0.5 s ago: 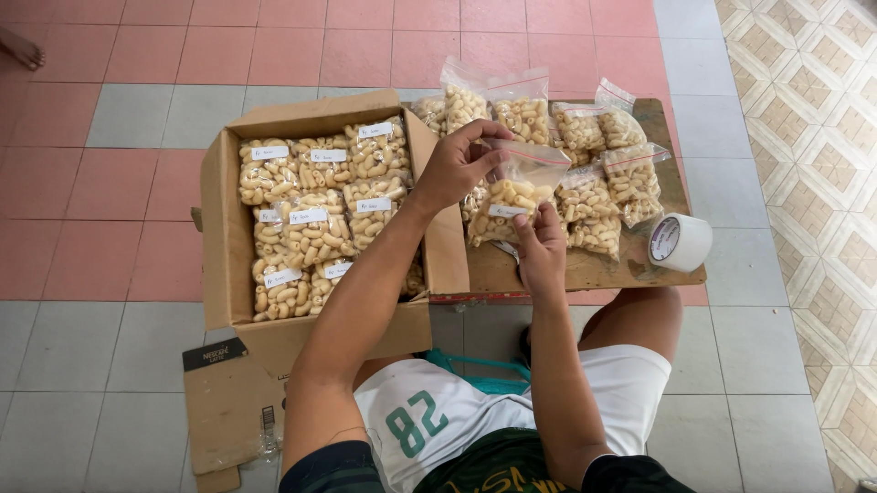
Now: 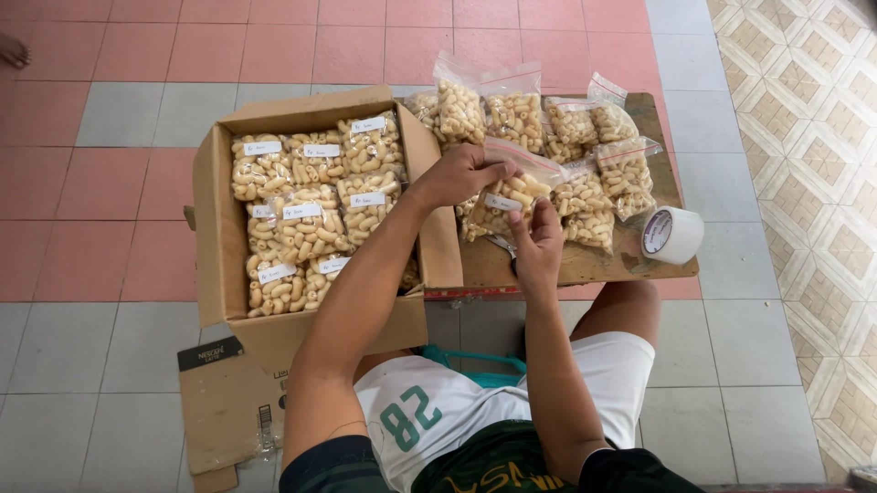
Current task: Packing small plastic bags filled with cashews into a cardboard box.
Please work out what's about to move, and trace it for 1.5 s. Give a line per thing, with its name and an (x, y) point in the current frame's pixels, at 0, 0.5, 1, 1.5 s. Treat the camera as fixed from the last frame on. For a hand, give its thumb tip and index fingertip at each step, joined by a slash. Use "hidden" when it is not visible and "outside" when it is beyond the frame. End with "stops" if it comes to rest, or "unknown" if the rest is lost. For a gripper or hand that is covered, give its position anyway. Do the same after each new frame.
left hand: (511, 172)/(515, 178) (517, 186)/(515, 181) (523, 203)/(522, 178) (517, 183)/(509, 166)
right hand: (508, 214)/(524, 197) (545, 204)/(546, 206) (553, 204)/(558, 199) (569, 213)/(604, 208)

